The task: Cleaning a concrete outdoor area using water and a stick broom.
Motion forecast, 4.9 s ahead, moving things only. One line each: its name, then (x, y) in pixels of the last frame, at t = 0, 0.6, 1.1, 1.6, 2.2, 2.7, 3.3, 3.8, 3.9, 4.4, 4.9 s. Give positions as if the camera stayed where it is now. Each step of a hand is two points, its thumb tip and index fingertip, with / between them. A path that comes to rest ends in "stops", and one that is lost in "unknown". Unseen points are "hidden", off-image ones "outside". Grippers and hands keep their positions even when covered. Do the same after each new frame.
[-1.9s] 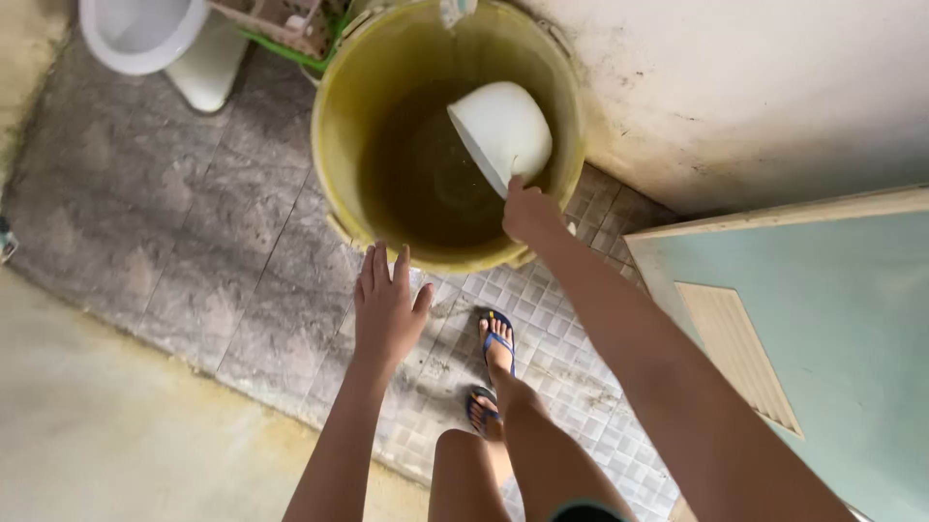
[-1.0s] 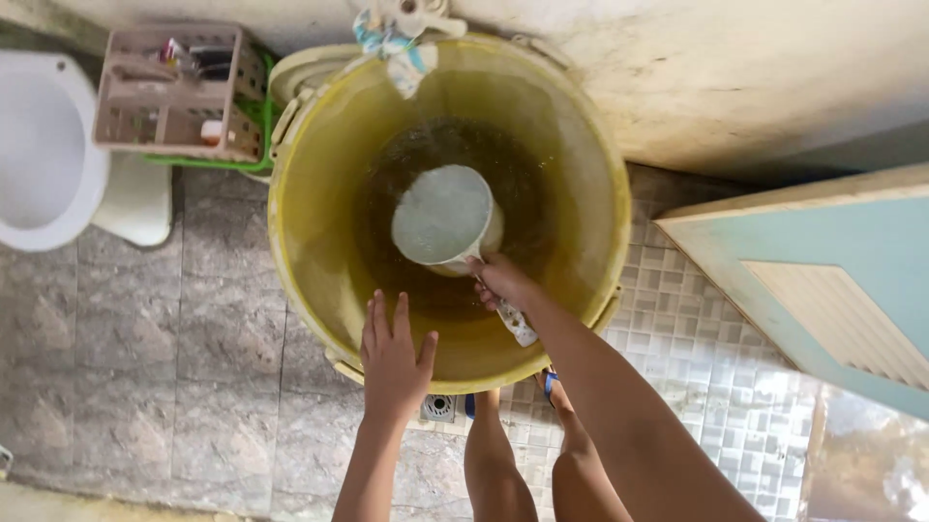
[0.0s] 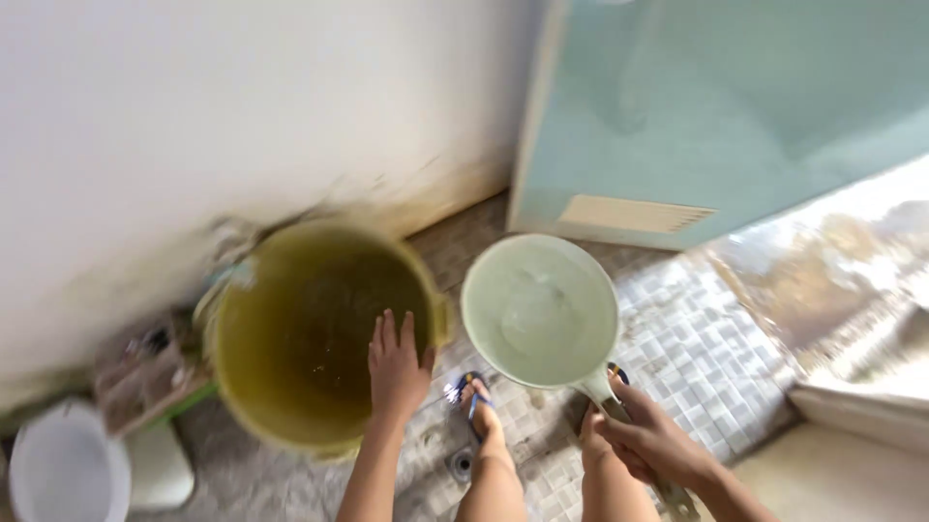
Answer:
white plastic water dipper: (540, 310) outside outside outside outside outside outside outside outside outside outside
left hand: (433, 348)/(406, 314) (765, 297)/(757, 251) outside outside outside outside outside outside outside outside outside
right hand: (595, 417)/(590, 399) outside outside outside outside outside outside outside outside outside outside

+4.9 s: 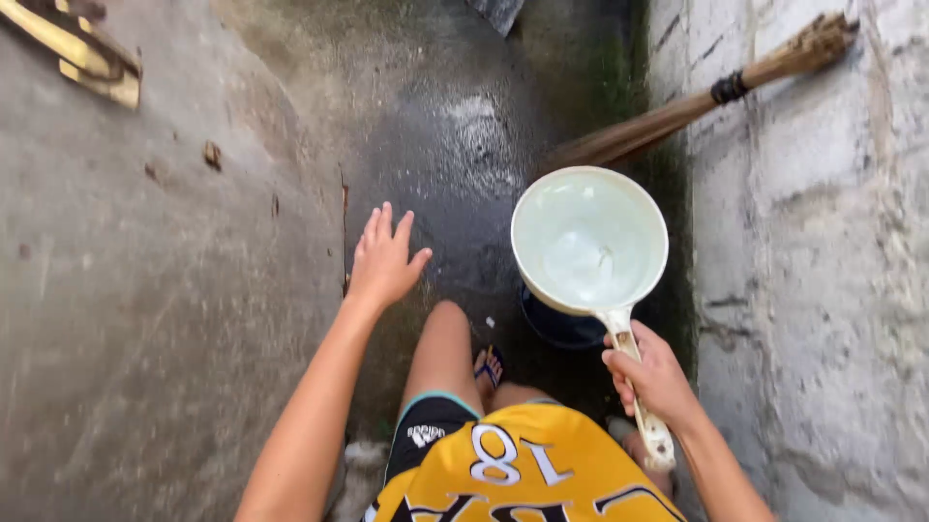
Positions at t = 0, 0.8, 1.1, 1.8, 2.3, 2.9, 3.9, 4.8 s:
white plastic water dipper: (589, 241) outside outside outside outside outside outside outside
left hand: (428, 254)/(406, 212) outside outside outside outside outside outside outside
right hand: (607, 355)/(606, 345) (537, 44)/(537, 47) outside outside outside outside outside outside

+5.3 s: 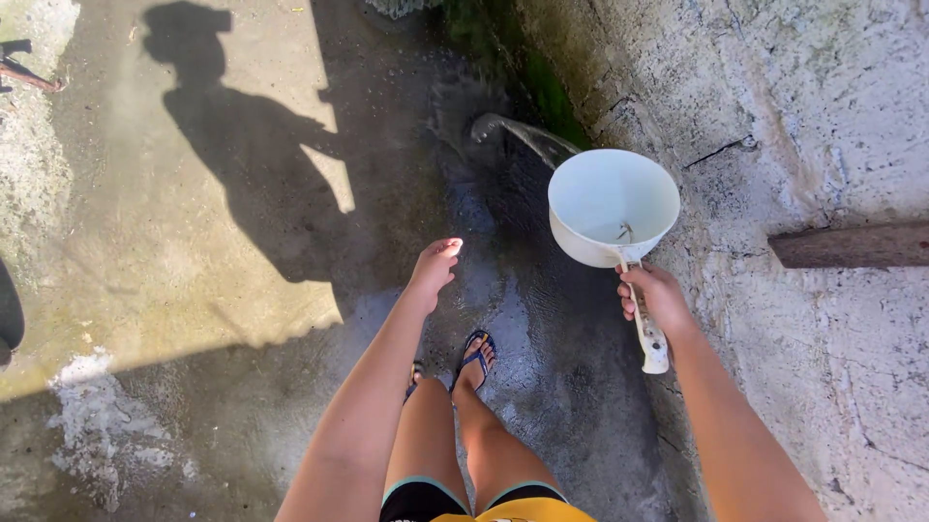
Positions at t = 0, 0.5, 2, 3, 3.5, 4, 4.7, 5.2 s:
white plastic water dipper: (613, 206) (653, 247) (482, 21) (239, 144) (203, 409) outside outside outside
left hand: (458, 244)/(460, 243) (416, 179)/(421, 178) (261, 97)/(269, 104) (264, 327)/(266, 331) outside outside outside outside
right hand: (626, 274)/(618, 273) (667, 302)/(662, 305) (496, 60)/(500, 63) (298, 168)/(292, 166) (291, 379)/(266, 378) outside outside outside

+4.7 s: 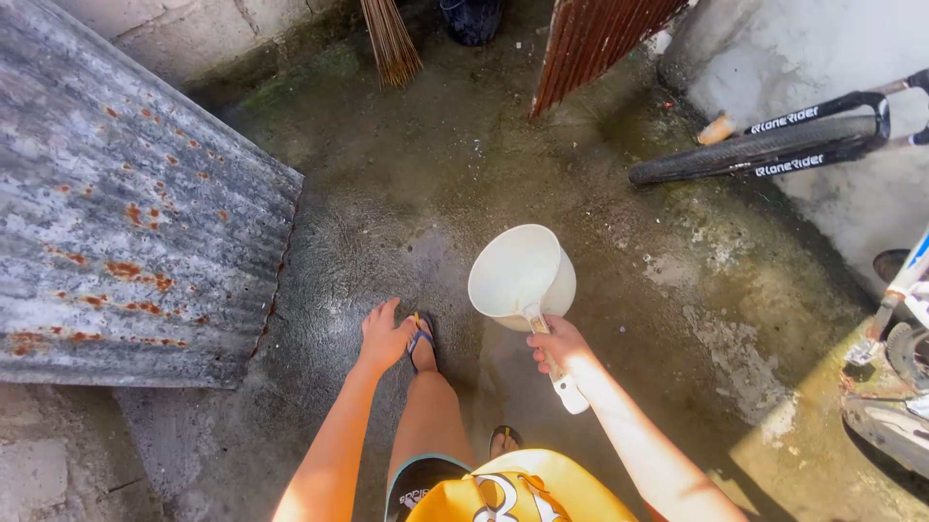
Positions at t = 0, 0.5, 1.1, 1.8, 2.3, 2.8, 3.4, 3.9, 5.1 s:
white plastic water dipper: (521, 277) (444, 94) outside outside outside outside outside (531, 6) outside
black plastic bucket: (470, 19) (470, 19) (470, 19) (470, 19) (474, 16) (473, 17) (506, 7) (495, 15) outside
left hand: (412, 322)/(394, 300) (349, 154)/(339, 143) outside outside outside outside outside outside outside
right hand: (530, 340)/(527, 327) (445, 140)/(447, 138) outside outside outside outside (512, 2)/(519, 10) (508, 12)/(512, 21) (491, 7)/(496, 14)

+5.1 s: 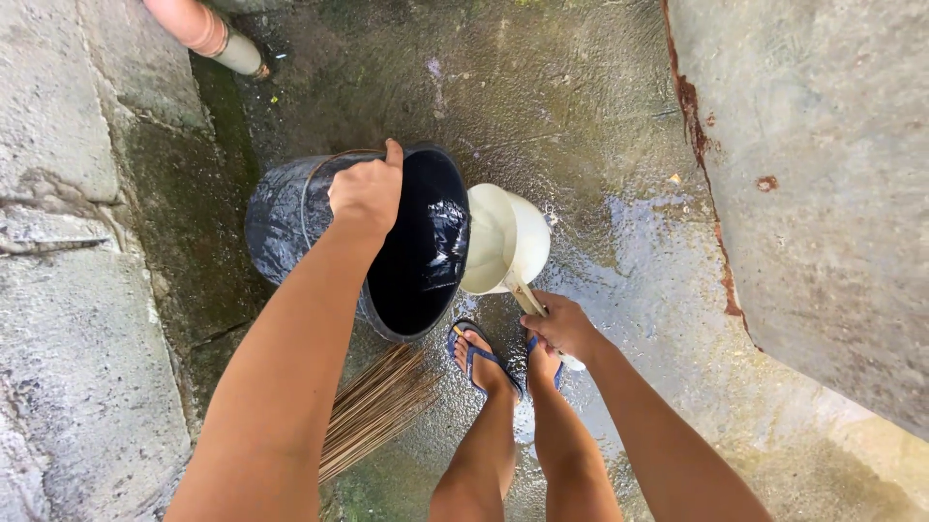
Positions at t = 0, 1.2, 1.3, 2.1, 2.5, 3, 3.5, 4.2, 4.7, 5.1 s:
white plastic water dipper: (504, 239) (477, 240) (477, 243) (547, 250) (577, 261) (635, 351) outside outside outside hidden
black plastic bucket: (363, 239) (304, 214) (302, 216) (385, 226) (341, 256) (366, 285) (366, 285) hidden hidden hidden
left hand: (381, 190)/(387, 138) (369, 168)/(370, 101) (372, 166)/(370, 98) (317, 253)/(303, 253) (334, 319)/(340, 322) (450, 321)/(452, 312) outside/(792, 521) outside outside outside
right hand: (524, 322)/(519, 299) (500, 328)/(497, 303) (504, 331)/(502, 303) (577, 379)/(573, 336) (585, 422)/(598, 376) outside/(620, 505) outside outside outside unknown

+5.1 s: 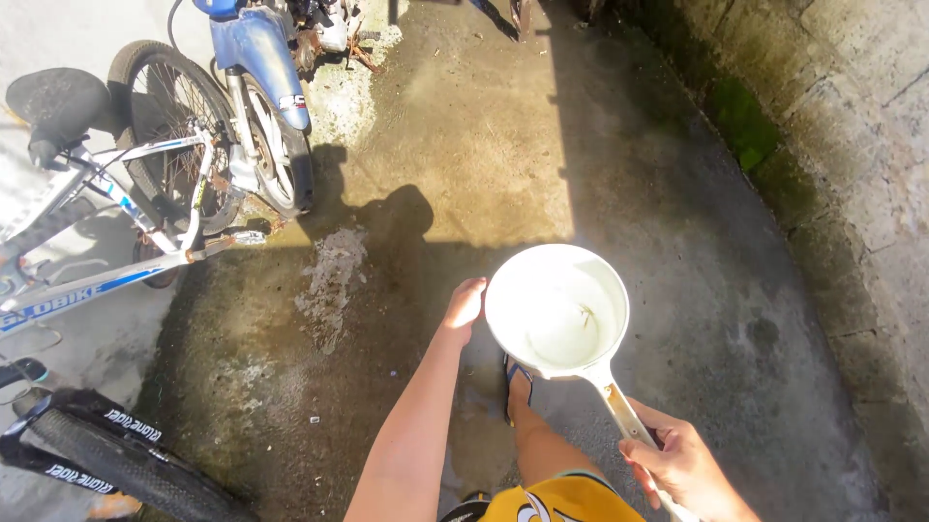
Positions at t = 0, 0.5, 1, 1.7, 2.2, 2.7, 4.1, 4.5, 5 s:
white plastic water dipper: (556, 310) (528, 127) (457, 49) outside outside hidden (527, 17) outside outside
left hand: (483, 280)/(491, 281) (471, 148)/(478, 152) (424, 77)/(426, 81) (426, 10)/(428, 18) outside (478, 22)/(480, 30) outside outside outside
right hand: (620, 443)/(611, 399) (592, 186)/(584, 176) (505, 78)/(497, 77) outside outside unknown

